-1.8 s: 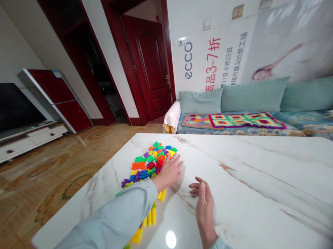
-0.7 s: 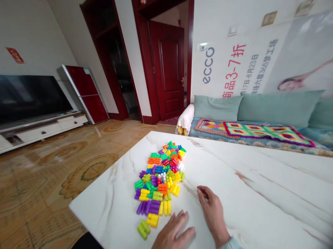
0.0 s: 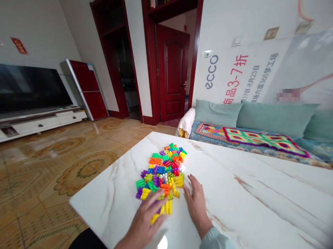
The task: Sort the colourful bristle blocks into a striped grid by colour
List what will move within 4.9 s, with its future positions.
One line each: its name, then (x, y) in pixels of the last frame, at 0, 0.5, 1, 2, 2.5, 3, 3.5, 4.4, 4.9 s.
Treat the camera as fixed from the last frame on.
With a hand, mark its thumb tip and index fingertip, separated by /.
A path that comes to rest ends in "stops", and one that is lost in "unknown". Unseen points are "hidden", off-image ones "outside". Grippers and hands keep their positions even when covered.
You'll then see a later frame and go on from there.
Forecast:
pile of colourful blocks: (163, 174) (162, 177) (165, 183) (195, 201) (192, 188) (191, 188) (190, 189) (193, 196) (194, 204)
right hand: (184, 185)/(186, 176) (186, 163)/(191, 159) (179, 156)/(179, 154) (203, 169)/(201, 167) (202, 169)/(200, 167) (202, 168)/(203, 162) (216, 166)/(215, 167) (204, 162)/(205, 160) (224, 200)/(230, 190)

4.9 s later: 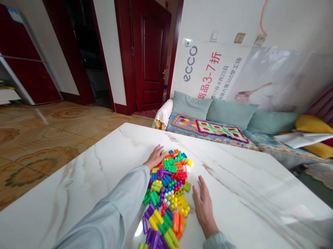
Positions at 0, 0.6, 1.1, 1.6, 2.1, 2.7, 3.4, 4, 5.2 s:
pile of colourful blocks: (168, 192) (167, 197) (168, 191) (169, 185) (168, 185) (167, 186) (165, 182) (168, 190) (166, 186)
left hand: (166, 150)/(164, 146) outside/(150, 232) (148, 246)/(145, 202) (152, 186)/(148, 172) (153, 188)/(152, 175) (153, 187)/(152, 179) (159, 193)/(167, 181) (149, 180)/(145, 167) (156, 192)/(153, 175)
right hand: (194, 186)/(198, 176) (196, 195)/(199, 183) (177, 231)/(184, 206) (188, 188)/(190, 178) (183, 189)/(181, 176) (174, 179)/(174, 174) (172, 188)/(167, 177) (201, 178)/(203, 172) (179, 154)/(181, 154)

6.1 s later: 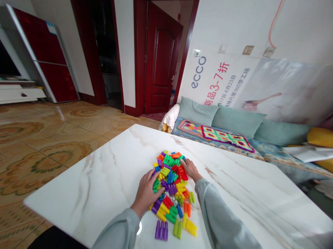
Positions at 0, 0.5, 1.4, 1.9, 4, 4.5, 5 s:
pile of colourful blocks: (172, 188) (171, 187) (167, 184) stops
left hand: (162, 188)/(160, 172) (163, 202)/(163, 184) (148, 185)/(144, 173) (149, 183)/(147, 173) stops
right hand: (182, 158)/(184, 157) (188, 234)/(197, 204) (187, 187)/(194, 178) (190, 186)/(191, 180) unknown

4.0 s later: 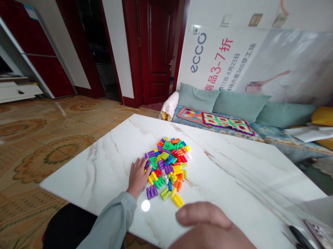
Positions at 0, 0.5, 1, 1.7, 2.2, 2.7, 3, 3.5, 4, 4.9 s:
lime green block: hidden hidden hidden hidden hidden hidden hidden hidden (177, 196) (174, 186)
left hand: (149, 166)/(148, 159) (150, 166)/(148, 159) (150, 166)/(149, 159) (147, 165)/(146, 158) (167, 183)/(168, 167) (162, 177)/(164, 172) (163, 176)/(163, 175) (162, 174)/(164, 168) (161, 174)/(164, 168) (170, 179)/(174, 164)

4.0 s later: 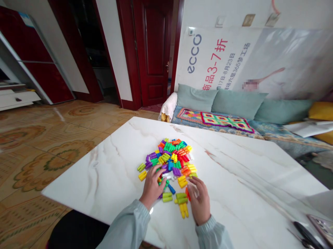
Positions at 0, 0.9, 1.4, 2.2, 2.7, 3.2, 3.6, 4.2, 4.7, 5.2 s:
green three-prong block: hidden hidden hidden hidden hidden hidden hidden (184, 156) (192, 164) (189, 150)
lime green block: (181, 198) (177, 188) (177, 182) (186, 174) (167, 190) stops
left hand: (164, 176)/(166, 170) (173, 180)/(176, 166) (172, 176)/(175, 165) (172, 176)/(175, 166) (164, 170)/(169, 164) (170, 180)/(167, 165) (170, 180)/(167, 166) (166, 178)/(166, 166) stops
right hand: (189, 186)/(188, 180) (182, 189)/(178, 183) (181, 185)/(179, 183) (187, 176)/(188, 177) (183, 170)/(182, 168) (175, 150)/(167, 148) (174, 148)/(171, 149) (186, 156)/(186, 156) (192, 166)/(192, 165) (192, 147)/(191, 149)

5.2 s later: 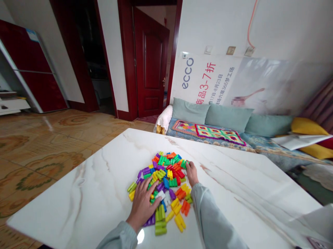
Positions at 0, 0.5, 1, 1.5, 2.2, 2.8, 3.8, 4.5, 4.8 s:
green three-prong block: (184, 165) (188, 173) (182, 184) (190, 165) (186, 164) stops
green three-prong block: hidden hidden hidden hidden hidden hidden hidden (181, 176) (190, 179)
green three-prong block: hidden hidden hidden hidden hidden hidden (169, 161) (168, 184) (155, 185)
left hand: (159, 196)/(159, 182) (157, 193)/(156, 180) (155, 193)/(156, 182) (156, 193)/(156, 182) (156, 193)/(156, 183) (161, 179)/(163, 172) (166, 161)/(173, 159) (172, 184)/(172, 182) (153, 185)/(157, 181)
right hand: (187, 161)/(186, 164) (189, 171)/(187, 172) (184, 181)/(182, 179) (190, 164)/(189, 163) (190, 171)/(190, 169) (187, 178)/(184, 178) (187, 179)/(184, 179) (186, 180)/(183, 183) (191, 179)/(192, 182)

